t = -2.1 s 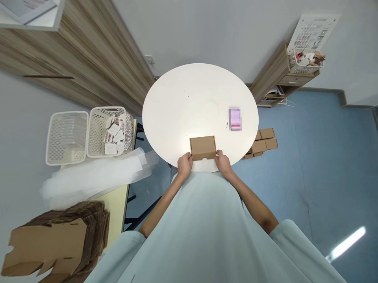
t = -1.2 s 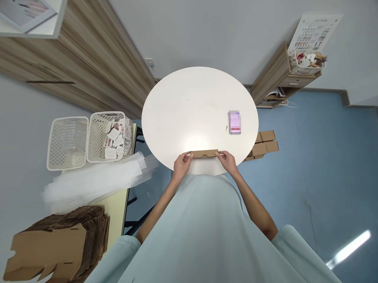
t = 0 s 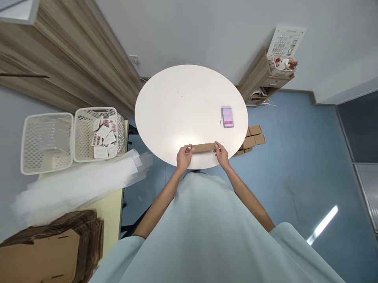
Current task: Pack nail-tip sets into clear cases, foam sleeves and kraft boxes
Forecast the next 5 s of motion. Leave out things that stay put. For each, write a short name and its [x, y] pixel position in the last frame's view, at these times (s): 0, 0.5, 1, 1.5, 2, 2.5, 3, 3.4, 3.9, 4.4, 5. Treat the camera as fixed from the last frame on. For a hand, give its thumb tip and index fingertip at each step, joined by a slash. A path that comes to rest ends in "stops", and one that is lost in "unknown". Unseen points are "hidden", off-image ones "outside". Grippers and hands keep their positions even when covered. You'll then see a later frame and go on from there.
small closed kraft box: [204, 148] [203, 156] [223, 152] [262, 143] [260, 140] [254, 138] stops
left hand: [194, 149]/[193, 146] [195, 162]/[192, 159] [213, 160]/[213, 158] [257, 150]/[255, 148] [261, 147]/[257, 147] [256, 143]/[252, 143] [257, 143]/[253, 144] [263, 142]/[259, 143] [232, 153]/[230, 152] [163, 189]/[167, 183] [104, 177]/[113, 173]
right hand: [217, 144]/[215, 142] [214, 162]/[213, 159] [236, 158]/[234, 155] [274, 147]/[270, 148] [269, 141]/[268, 143] [261, 140]/[262, 141] [264, 140]/[265, 141] [265, 136]/[264, 137] [239, 146]/[237, 145] [184, 175]/[185, 172] [129, 158]/[133, 157]

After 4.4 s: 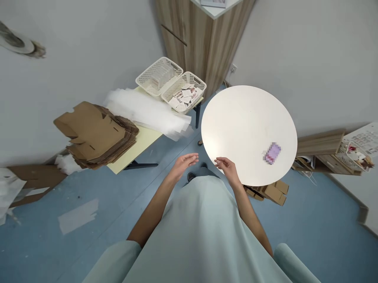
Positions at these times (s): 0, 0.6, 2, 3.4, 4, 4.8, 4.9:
card of dark blue nail tips: hidden hidden hidden [210, 118] [241, 134] [246, 141] [247, 141]
left hand: [197, 155]/[199, 154] [175, 115]/[177, 119] [178, 92]/[181, 95] [213, 110]/[214, 114] [244, 130]/[243, 129] [245, 134]/[240, 133] [247, 134]/[244, 133]
right hand: [217, 160]/[216, 159] [195, 118]/[196, 120] [191, 107]/[192, 109] [211, 121]/[210, 129] [245, 137]/[240, 141] [250, 146]/[247, 150] [252, 147]/[247, 152]

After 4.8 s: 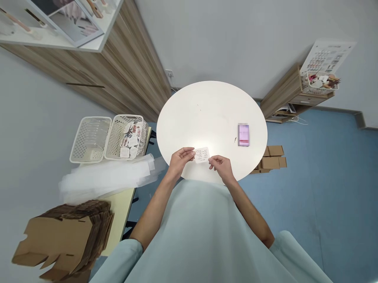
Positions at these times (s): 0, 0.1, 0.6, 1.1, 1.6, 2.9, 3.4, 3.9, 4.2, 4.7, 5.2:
card of dark blue nail tips: [202, 155] [202, 156] [200, 159] [201, 162] [199, 170] [199, 174] [201, 169] [201, 167] [201, 169] [204, 162] [204, 164]
left hand: [195, 152]/[195, 149] [196, 153]/[198, 147] [200, 157]/[198, 149] [196, 161]/[194, 154] [194, 167]/[192, 162] [192, 172]/[185, 157] [193, 168]/[194, 170] [197, 163]/[198, 174] [198, 162]/[199, 171] [200, 162]/[200, 163] [201, 164]/[202, 167]
right hand: [208, 158]/[209, 162] [209, 160]/[210, 165] [206, 164]/[206, 166] [206, 168]/[207, 171] [204, 173]/[207, 173] [203, 173]/[206, 174] [205, 168]/[209, 170] [206, 168]/[208, 169] [208, 173]/[206, 172] [206, 170]/[205, 159] [203, 173]/[203, 155]

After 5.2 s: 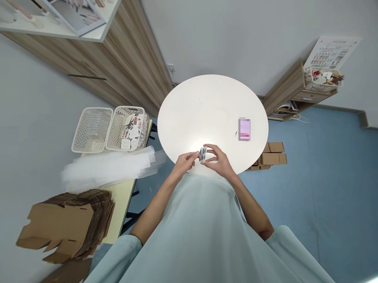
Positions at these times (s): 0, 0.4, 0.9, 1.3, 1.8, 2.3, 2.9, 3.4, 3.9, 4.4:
card of dark blue nail tips: [203, 154] [198, 155] [181, 154] [176, 153] [162, 149] [141, 143] [142, 146] [129, 146] [145, 145] [159, 144]
clear hinged plastic case: hidden hidden hidden hidden hidden [85, 138] [82, 135] [115, 144] [158, 154] [170, 157]
left hand: [201, 153]/[202, 157] [198, 157]/[193, 158] [179, 156]/[178, 158] [147, 159]/[149, 159] [110, 157]/[114, 155] [93, 140]/[81, 136] [91, 134]/[76, 128] [117, 154]/[123, 135] [157, 165]/[164, 145] [170, 168]/[174, 149]
right hand: [202, 162]/[203, 145] [200, 163]/[202, 142] [181, 160]/[176, 143] [175, 158]/[174, 144] [158, 154]/[158, 141] [134, 146]/[135, 135] [133, 148]/[136, 136] [114, 157]/[116, 135] [155, 167]/[157, 145] [168, 170]/[169, 148]

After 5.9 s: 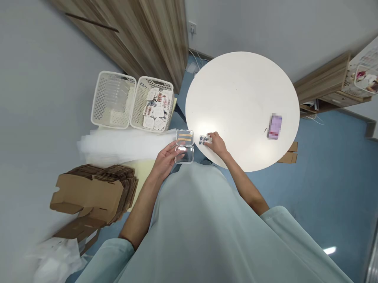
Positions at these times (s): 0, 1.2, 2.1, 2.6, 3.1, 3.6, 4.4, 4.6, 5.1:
card of dark blue nail tips: [206, 140] [205, 147] [213, 152] [211, 155] [213, 156] [215, 154] [210, 148] [207, 145] [202, 134]
clear hinged plastic case: [185, 146] [203, 140] [214, 144] [212, 146] [213, 155] [215, 154] [210, 148] [207, 144] [202, 134]
left hand: [182, 150]/[181, 140] [197, 142]/[199, 134] [208, 146]/[210, 137] [207, 149]/[208, 141] [205, 144]/[211, 145] [213, 149]/[214, 143] [206, 153]/[203, 147] [203, 149]/[200, 145] [201, 138]/[197, 138]
right hand: [206, 143]/[207, 135] [211, 145]/[213, 143] [221, 145]/[220, 143] [223, 129]/[220, 137] [223, 160]/[219, 155] [218, 162]/[220, 162] [213, 154]/[213, 158] [209, 151]/[210, 155] [205, 140]/[206, 143]

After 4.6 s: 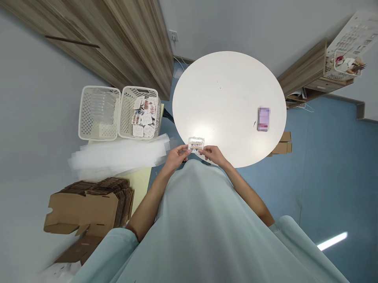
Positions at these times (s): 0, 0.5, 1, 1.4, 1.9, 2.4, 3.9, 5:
card of dark blue nail tips: [196, 145] [192, 136] stops
clear hinged plastic case: [196, 145] [192, 136] stops
white foam sleeve: hidden hidden hidden hidden [116, 155] [119, 157] [176, 127] [227, 131]
left hand: [192, 150]/[190, 146] [192, 140]/[188, 140] [189, 140]/[187, 142] [154, 148]/[152, 147] [129, 161]/[120, 160] [128, 162]/[128, 160] [173, 133]/[171, 132] [223, 138]/[220, 126]
right hand: [199, 150]/[200, 154] [196, 141]/[197, 144] [197, 141]/[198, 145] [181, 143]/[185, 147] [144, 151]/[147, 152] [143, 155]/[146, 157] [184, 136]/[188, 139] [239, 126]/[236, 131]

